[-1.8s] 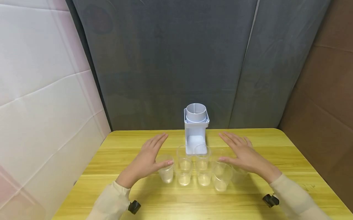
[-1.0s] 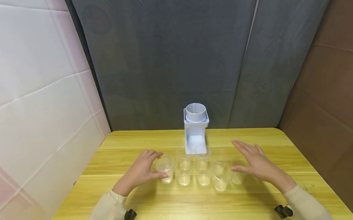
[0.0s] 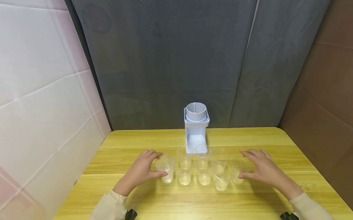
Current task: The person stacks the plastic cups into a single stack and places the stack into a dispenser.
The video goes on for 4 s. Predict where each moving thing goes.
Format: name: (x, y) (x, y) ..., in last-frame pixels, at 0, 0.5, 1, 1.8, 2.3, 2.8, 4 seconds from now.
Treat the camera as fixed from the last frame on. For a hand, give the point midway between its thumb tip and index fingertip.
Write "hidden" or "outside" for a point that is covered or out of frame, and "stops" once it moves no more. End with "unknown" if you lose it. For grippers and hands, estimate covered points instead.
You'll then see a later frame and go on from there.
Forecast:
clear plastic cup: (240, 170) (240, 170) (241, 168) (243, 158) (243, 154) (242, 150) (208, 148)
right hand: (231, 163) (230, 165) (232, 162) (234, 152) (233, 148) (232, 144) (198, 142)

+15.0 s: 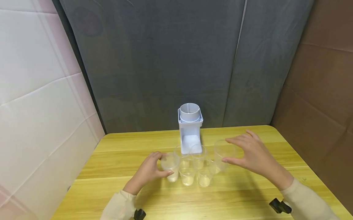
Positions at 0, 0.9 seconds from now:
clear plastic cup: (224, 155) (201, 149)
right hand: (216, 150) (194, 143)

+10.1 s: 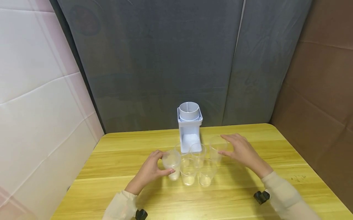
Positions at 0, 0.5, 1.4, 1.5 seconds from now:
clear plastic cup: (217, 150) (218, 143) (213, 140) (210, 140)
right hand: (212, 143) (213, 137) (208, 134) (206, 134)

